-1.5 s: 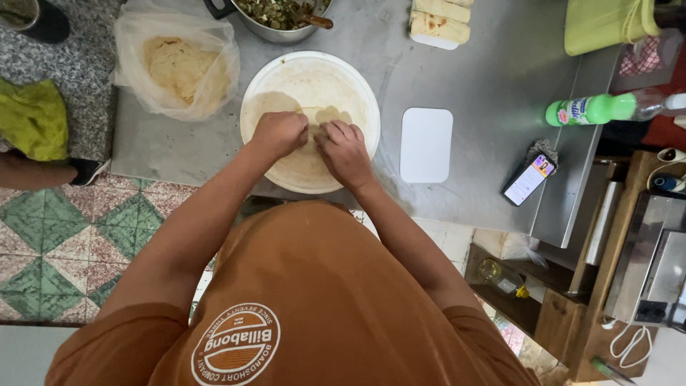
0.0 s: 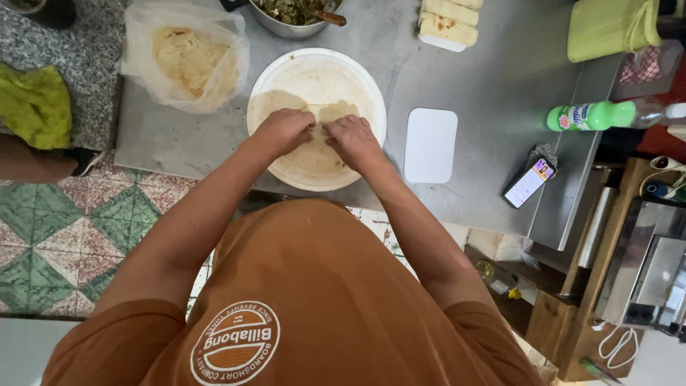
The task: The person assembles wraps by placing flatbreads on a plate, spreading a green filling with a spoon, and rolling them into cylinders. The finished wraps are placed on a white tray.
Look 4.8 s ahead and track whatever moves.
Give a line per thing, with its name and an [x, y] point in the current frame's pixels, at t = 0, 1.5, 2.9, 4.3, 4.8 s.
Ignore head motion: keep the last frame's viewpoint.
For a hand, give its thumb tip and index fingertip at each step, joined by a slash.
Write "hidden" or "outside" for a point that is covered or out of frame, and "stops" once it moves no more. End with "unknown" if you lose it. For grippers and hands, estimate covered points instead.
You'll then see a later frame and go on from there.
left hand: [311, 138]/[309, 132] [304, 139]/[306, 128] [312, 138]/[312, 124] [315, 127]/[309, 119] [314, 112]/[309, 112]
right hand: [329, 144]/[328, 130] [339, 134]/[333, 128] [336, 137]/[334, 126] [334, 126]/[329, 118] [333, 121]/[333, 114]

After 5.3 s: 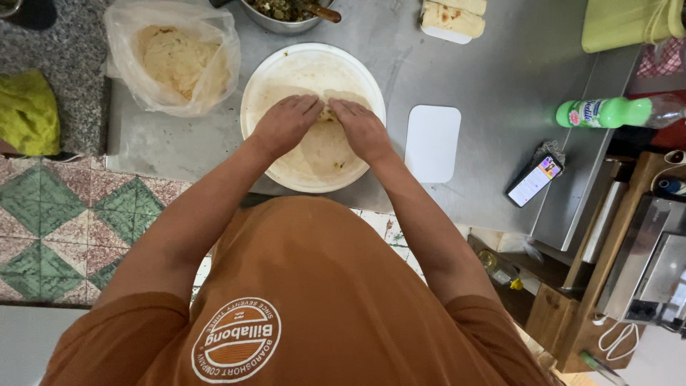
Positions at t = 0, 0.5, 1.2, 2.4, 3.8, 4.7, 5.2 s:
rolled flatbread wrap: [325, 110] [327, 112] [322, 111] [320, 123] [434, 118] stops
left hand: [313, 119]/[321, 104] [324, 125]/[338, 108] [317, 109]/[316, 107] [324, 128]/[327, 115] [425, 118]/[430, 109] [424, 119]/[426, 107] [412, 115]/[414, 105]
right hand: [340, 117]/[333, 101] [384, 151]/[386, 133] [389, 194]/[391, 180] [368, 181]/[374, 167] [455, 115]/[460, 110] [463, 117]/[465, 115] [462, 117]/[462, 112]

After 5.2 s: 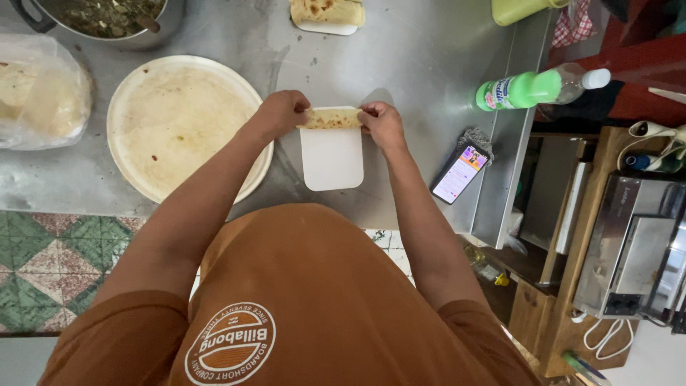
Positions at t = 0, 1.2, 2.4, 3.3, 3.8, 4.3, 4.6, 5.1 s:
round flatbread: [27, 94] [27, 94] [27, 94] [27, 94] [34, 93] [14, 95] outside outside
left hand: [305, 118]/[308, 107] [298, 118]/[296, 104] [244, 179]/[243, 168] [16, 85]/[8, 70] [21, 95]/[13, 90] outside outside/[5, 86] outside
right hand: [358, 114]/[361, 109] [375, 133]/[377, 126] [351, 168]/[357, 155] [249, 187]/[247, 176] [232, 192]/[229, 180] [229, 187]/[225, 175] [225, 185]/[221, 174] [180, 164]/[178, 153]

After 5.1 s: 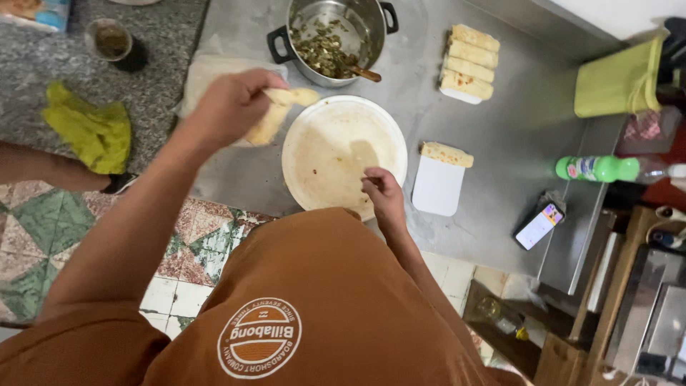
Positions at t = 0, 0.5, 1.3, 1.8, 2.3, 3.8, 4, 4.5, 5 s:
round flatbread: [281, 107] [357, 150] [346, 164] [346, 166] [352, 167] [345, 164] stops
wooden-handled fork: [362, 72] [362, 72] [362, 72] [362, 72] [362, 72] [362, 72] [364, 75] [358, 47] [325, 68]
left hand: [264, 100]/[285, 98] [339, 148]/[344, 141] [325, 173]/[316, 167] [328, 164]/[321, 164] [343, 154]/[339, 150] [306, 173]/[310, 171] [303, 127]/[305, 123] [282, 53]/[274, 20] [288, 64]/[277, 32]
right hand: [367, 183]/[368, 174] [366, 160]/[371, 150] [368, 167]/[369, 161] [368, 171]/[369, 167] [359, 187]/[367, 184] [379, 120]/[393, 98] [363, 80]/[369, 76] [364, 49]/[359, 42] [325, 70]/[324, 62]

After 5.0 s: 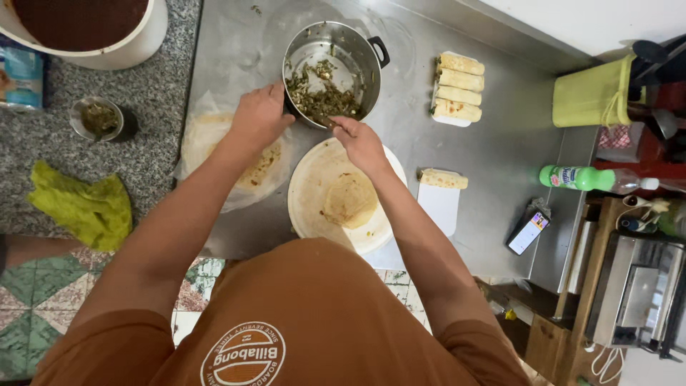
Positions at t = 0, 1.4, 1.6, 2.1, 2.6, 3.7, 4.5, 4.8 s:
wooden-handled fork: [330, 122] [378, 168] [380, 210] [378, 225] [380, 228] [387, 234] [383, 240] [385, 232]
left hand: [293, 121]/[279, 90] [289, 221]/[292, 210] [327, 246]/[341, 231] [332, 257]/[343, 242] [331, 256]/[341, 241] [335, 225]/[335, 232] [340, 200]/[335, 193] [337, 193]/[334, 189]
right hand: [334, 129]/[330, 118] [403, 188]/[398, 181] [403, 222]/[397, 212] [395, 235]/[391, 224] [400, 240]/[396, 230] [403, 255]/[403, 240] [397, 259]/[394, 244] [399, 253]/[398, 239]

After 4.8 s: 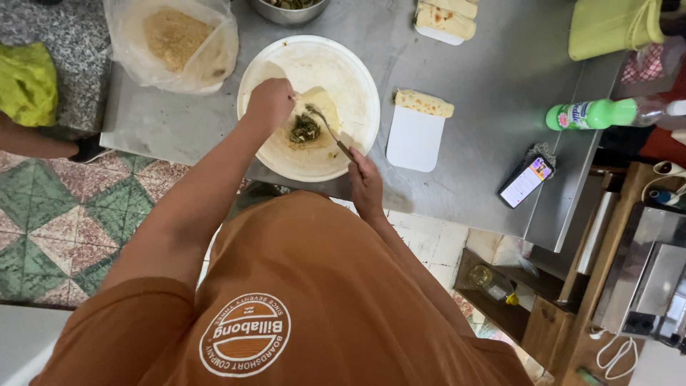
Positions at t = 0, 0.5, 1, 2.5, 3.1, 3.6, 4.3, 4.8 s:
round flatbread: [309, 118] [287, 120] stops
wooden-handled fork: [334, 138] [318, 144] [326, 150] [320, 149] [323, 151] [330, 153] [320, 137] outside
left hand: [290, 100]/[288, 95] [258, 117]/[254, 115] [258, 120]/[255, 115] [255, 122]/[254, 115] [256, 122]/[254, 115] [256, 121]/[252, 115] [250, 120]/[251, 112] [225, 34]/[231, 32]
right hand: [350, 165]/[350, 148] [336, 163]/[331, 147] [352, 171]/[348, 158] [342, 168]/[339, 154] [343, 165]/[338, 153] [353, 168]/[348, 158] [344, 147]/[339, 139] outside

